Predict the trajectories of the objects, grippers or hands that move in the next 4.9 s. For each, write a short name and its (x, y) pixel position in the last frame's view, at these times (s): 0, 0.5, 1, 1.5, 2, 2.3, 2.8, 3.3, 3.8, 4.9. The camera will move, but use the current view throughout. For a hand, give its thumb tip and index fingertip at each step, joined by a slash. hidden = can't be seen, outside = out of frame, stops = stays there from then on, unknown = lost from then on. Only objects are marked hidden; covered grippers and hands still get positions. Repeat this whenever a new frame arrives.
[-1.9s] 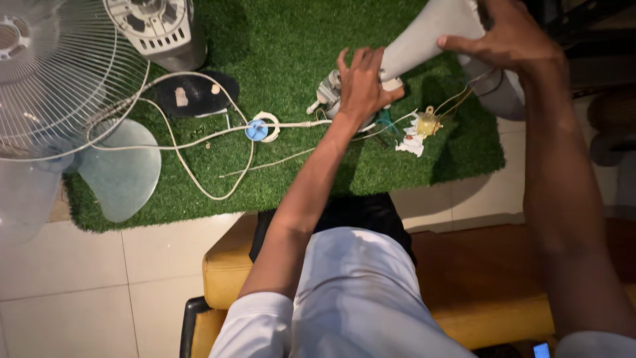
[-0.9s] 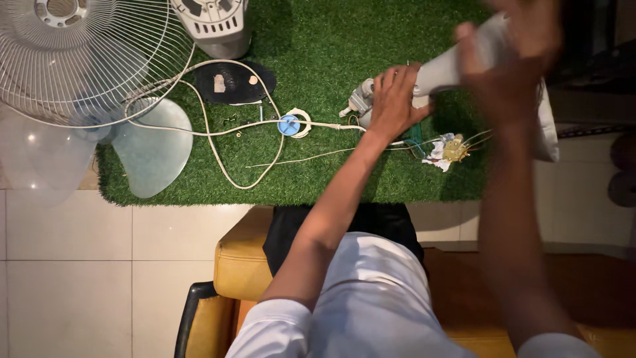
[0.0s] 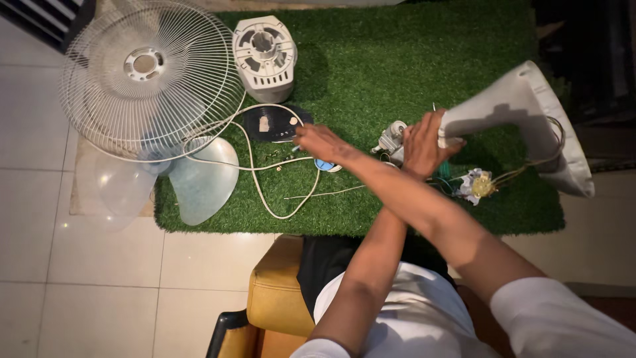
white plastic fan neck housing: (517, 99) (523, 99) (531, 108) (529, 106) (527, 107) (525, 107) (523, 108) (525, 108) (522, 109) (518, 111)
silver bolt: (296, 148) (418, 125) (450, 138) (447, 137) stops
left hand: (462, 146)/(444, 109) (457, 143)/(445, 112) (440, 146)/(452, 116) (439, 152)/(450, 114) (438, 148)/(451, 114) (437, 152)/(451, 115) (441, 150)/(449, 114) (456, 154)/(451, 114) (445, 142)/(448, 114) (440, 145)/(447, 114)
right hand: (304, 144)/(294, 142) (416, 136)/(422, 127) (439, 150)/(445, 143) (438, 147)/(445, 142) (439, 148)/(443, 146) (440, 147)/(444, 146) (439, 144)/(472, 138) (437, 142)/(455, 128) (438, 140)/(454, 129) (435, 142)/(452, 133)

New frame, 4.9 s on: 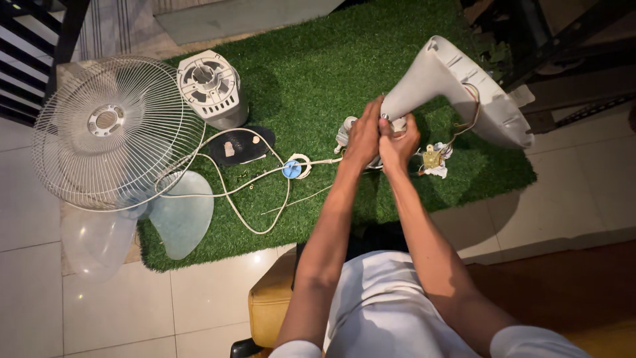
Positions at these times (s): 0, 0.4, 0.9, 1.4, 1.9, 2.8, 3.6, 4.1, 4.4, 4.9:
white plastic fan neck housing: (440, 76) (444, 81) (443, 85) (444, 96) (441, 83) (451, 105) (485, 197) (490, 197) (489, 190) (448, 137)
metal fan motor: (350, 134) (350, 131) (350, 133) (363, 145) (372, 154) (364, 152) (377, 189) (382, 192) (381, 188) (369, 172)
left hand: (384, 124)/(381, 95) (399, 131)/(381, 94) (394, 129)/(380, 96) (394, 130)/(382, 99) (390, 129)/(392, 100) (387, 149)/(390, 122) (419, 232)/(418, 205) (424, 230)/(424, 209) (424, 225)/(422, 203) (420, 203)/(409, 151)
right hand: (380, 123)/(393, 111) (381, 122)/(391, 109) (384, 119)/(394, 112) (406, 112)/(420, 99) (415, 103)/(422, 93) (423, 141)/(423, 100) (480, 234)/(474, 193) (486, 231)/(476, 189) (490, 221)/(476, 181) (425, 179)/(425, 162)

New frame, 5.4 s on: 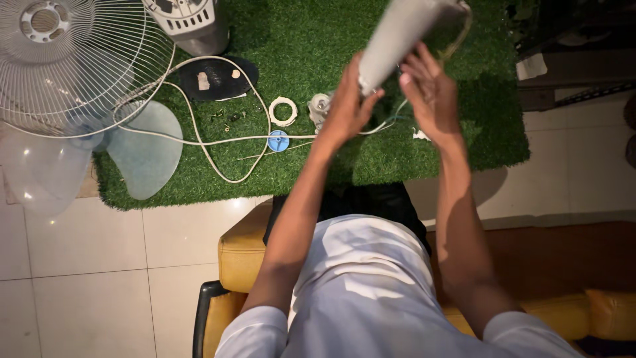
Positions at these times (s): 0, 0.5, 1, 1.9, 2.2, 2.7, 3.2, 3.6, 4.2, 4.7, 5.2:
white plastic fan neck housing: (407, 22) outside outside outside outside outside outside (405, 1) (405, 2) stops
metal fan motor: (330, 111) (345, 108) (339, 109) (344, 106) (345, 105) (340, 107) (340, 104) (334, 104) stops
green-handled screwdriver: (405, 78) (403, 81) (468, 107) (424, 113) (425, 108) (417, 108) (417, 111) (419, 112) (413, 118) (412, 118) (418, 111)
left hand: (384, 94)/(363, 48) (373, 64)/(356, 29) (366, 78)/(356, 30) (367, 77)/(360, 29) (365, 76)/(358, 32) (360, 77)/(360, 31) (359, 79)/(358, 35) (360, 79)/(359, 35) (361, 81)/(357, 38) stops
right hand: (403, 74)/(420, 46) (400, 103)/(411, 90) (465, 133)/(467, 127) (427, 142)/(434, 125) (428, 137)/(437, 121) (435, 122)/(427, 120) (428, 126)/(421, 132) (436, 125)/(428, 122) (427, 133)/(421, 127) (429, 134)/(428, 125) (424, 142)/(437, 134)

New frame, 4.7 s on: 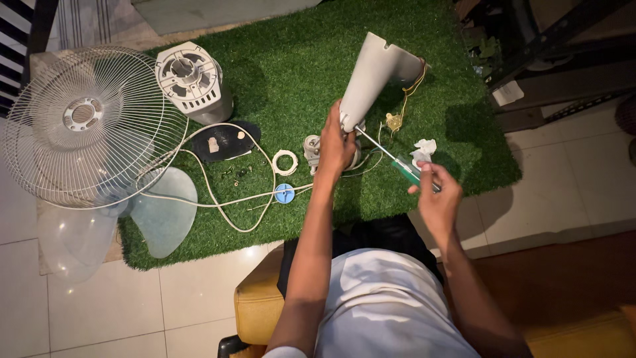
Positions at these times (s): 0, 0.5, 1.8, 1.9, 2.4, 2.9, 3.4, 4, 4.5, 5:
white plastic fan neck housing: (379, 67) (376, 68) (374, 78) (375, 78) (375, 80) (378, 79) (388, 87) (395, 84) stops
green-handled screwdriver: (399, 164) (400, 160) (396, 173) (396, 172) (396, 175) (392, 179) (392, 189) stops
left hand: (352, 132)/(342, 99) (351, 132)/(341, 101) (349, 138)/(334, 120) (348, 138)/(333, 121) (348, 140)/(335, 123) (352, 141)/(336, 121) (363, 152)/(344, 123) (344, 96)/(352, 118) (348, 102)/(352, 116) (348, 104)/(353, 116)
right hand: (421, 171)/(419, 162) (417, 179)/(427, 171) (405, 193)/(415, 178) (406, 195)/(408, 189) (403, 192)/(418, 183) (394, 196)/(402, 183) (403, 199)/(394, 200) (402, 192)/(389, 197) (393, 196)/(389, 194) (390, 196)/(388, 192)

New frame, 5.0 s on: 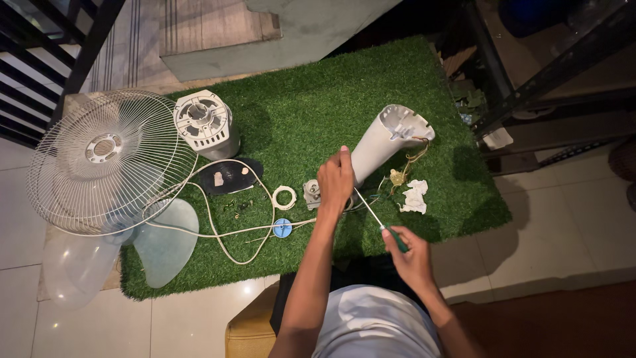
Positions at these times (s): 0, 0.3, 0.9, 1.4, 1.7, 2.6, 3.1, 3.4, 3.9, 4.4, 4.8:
white plastic fan neck housing: (389, 134) (388, 135) (386, 135) (385, 135) (385, 133) (368, 102) (369, 97) (378, 99) (364, 99) (359, 99) (359, 99)
metal fan motor: (323, 195) (321, 193) (321, 195) (321, 195) (320, 194) (333, 183) (331, 179) (334, 177) (331, 171) (329, 166) (322, 166)
green-handled screwdriver: (385, 229) (383, 229) (384, 231) (381, 227) (378, 227) (416, 178) (386, 180) (394, 182) (397, 183) (395, 182) (392, 180)
left hand: (343, 148)/(348, 158) (342, 147)/(348, 158) (342, 149)/(347, 160) (341, 149)/(347, 157) (342, 150)/(347, 154) (330, 113)/(331, 135) (348, 107)/(341, 118) (358, 104)/(347, 117) (324, 123)/(319, 124) (317, 167)/(306, 151) (297, 223)/(295, 218)
right hand: (384, 235)/(382, 230) (390, 229)/(380, 234) (389, 225)/(382, 235) (387, 234)/(381, 228) (395, 228)/(383, 230) (407, 185)/(406, 175) (371, 197)/(381, 181) (380, 195)/(385, 196) (382, 196)/(388, 197) (380, 197)/(386, 195) (367, 208)/(372, 202)

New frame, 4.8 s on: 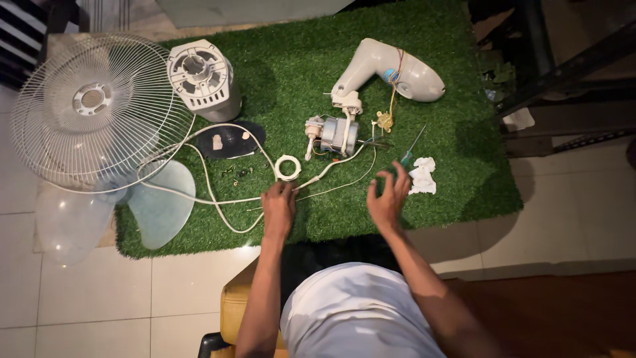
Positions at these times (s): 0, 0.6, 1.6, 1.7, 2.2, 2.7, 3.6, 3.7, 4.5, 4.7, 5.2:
white power cord: (217, 203) (253, 208) (312, 199) (312, 208) (328, 183) (331, 137) (332, 140) (330, 140) (380, 219) (402, 222) (413, 223)
left hand: (297, 191)/(295, 186) (290, 214)/(294, 203) (322, 228)/(335, 220) (342, 239)/(357, 231) (214, 190)/(213, 187) (189, 184)/(184, 174) (263, 215)/(262, 203) (258, 213)/(255, 201) (369, 255)/(375, 246) (343, 228)/(347, 219) (312, 198)/(318, 186)
right hand: (372, 182)/(377, 176) (355, 190)/(344, 192) (372, 197)/(362, 190) (366, 198)/(354, 191) (405, 204)/(398, 172) (409, 207)/(410, 170) (375, 199)/(371, 183) (373, 203)/(369, 185) (418, 176)/(414, 180) (467, 167)/(439, 165) (493, 167)/(450, 185)

